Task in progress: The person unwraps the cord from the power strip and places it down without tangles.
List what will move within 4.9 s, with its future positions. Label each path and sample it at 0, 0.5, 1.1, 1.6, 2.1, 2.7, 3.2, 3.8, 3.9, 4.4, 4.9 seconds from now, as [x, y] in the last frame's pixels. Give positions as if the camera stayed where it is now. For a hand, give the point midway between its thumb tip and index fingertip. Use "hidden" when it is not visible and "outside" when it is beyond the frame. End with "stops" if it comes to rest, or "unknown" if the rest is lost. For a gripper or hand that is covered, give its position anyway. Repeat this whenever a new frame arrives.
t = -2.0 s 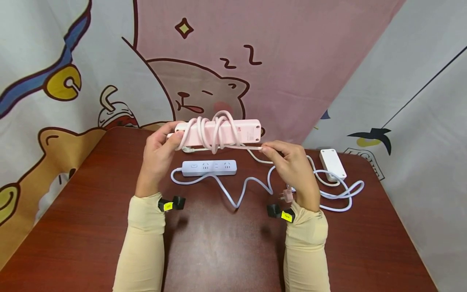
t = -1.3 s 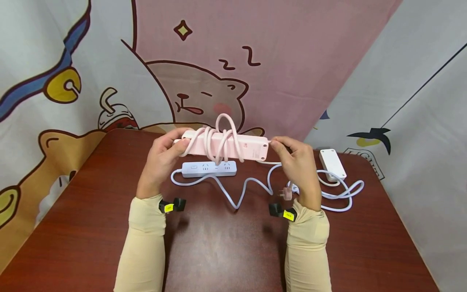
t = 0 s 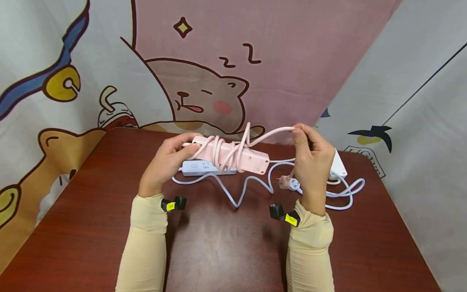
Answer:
pink power strip with cord: [230, 155] [222, 144] [213, 134] [211, 131] [212, 131] [213, 131] [214, 132] [211, 131] [210, 131] [214, 136] [217, 140]
left hand: [207, 144] [197, 136] [185, 128] [181, 127] [182, 126] [183, 127] [184, 127] [181, 127] [180, 126] [184, 129] [186, 131]
right hand: [299, 127] [301, 129] [305, 132] [295, 143] [279, 155] [268, 145] [276, 133] [279, 136] [276, 139] [279, 138] [291, 132]

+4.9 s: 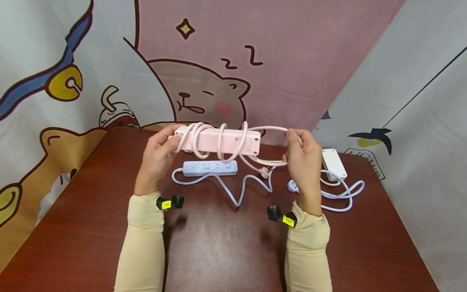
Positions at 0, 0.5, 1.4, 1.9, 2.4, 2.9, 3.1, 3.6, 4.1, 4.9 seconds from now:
pink power strip with cord: [218, 140] [222, 144] [229, 158] [230, 157] [222, 147] [216, 138] [213, 136] [215, 138] [220, 145] [221, 147]
left hand: [188, 131] [192, 134] [204, 144] [205, 144] [196, 137] [187, 130] [183, 129] [184, 130] [192, 134] [196, 137]
right hand: [292, 133] [288, 137] [260, 152] [262, 155] [269, 149] [269, 150] [272, 149] [281, 141] [293, 135] [323, 129]

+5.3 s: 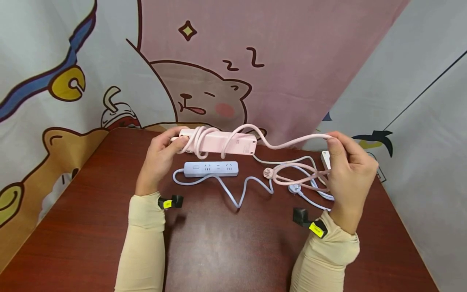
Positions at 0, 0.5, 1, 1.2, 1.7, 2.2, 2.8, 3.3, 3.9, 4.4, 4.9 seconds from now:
pink power strip with cord: [217, 142] [210, 133] [209, 130] [209, 130] [215, 135] [219, 144] [226, 150] [236, 160] [237, 165] stops
left hand: [193, 135] [184, 129] [183, 127] [184, 127] [189, 130] [194, 136] [202, 139] [216, 146] [218, 150] [214, 148] [213, 149]
right hand: [335, 135] [338, 146] [330, 157] [328, 160] [328, 158] [343, 151] [327, 154] [270, 146] [248, 156] stops

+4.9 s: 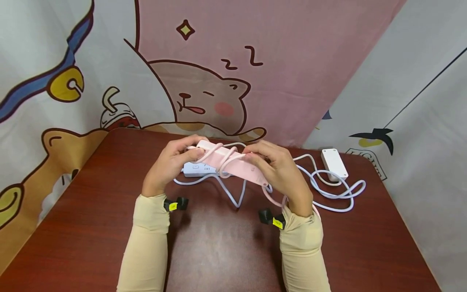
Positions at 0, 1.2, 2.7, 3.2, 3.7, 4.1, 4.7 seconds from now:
pink power strip with cord: [233, 162] [219, 136] [225, 150] [219, 142] [211, 131] [208, 128] [206, 124]
left hand: [212, 148] [193, 131] [201, 139] [195, 135] [186, 128] [183, 125] [180, 124]
right hand: [250, 157] [249, 157] [289, 136] [289, 143] [286, 158] [284, 168] [283, 170]

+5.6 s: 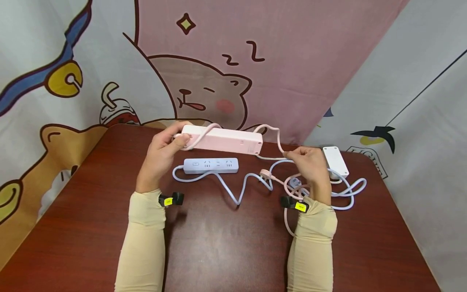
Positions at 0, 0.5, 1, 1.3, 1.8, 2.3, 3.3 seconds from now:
pink power strip with cord: [222, 140] [225, 147] [216, 143] [207, 132] [194, 121] [178, 129] [169, 145]
left hand: [195, 131] [201, 136] [197, 135] [188, 130] [176, 127] [167, 135] [157, 149]
right hand: [292, 157] [306, 143] [312, 141] [308, 145] [302, 158] [294, 169] [271, 168]

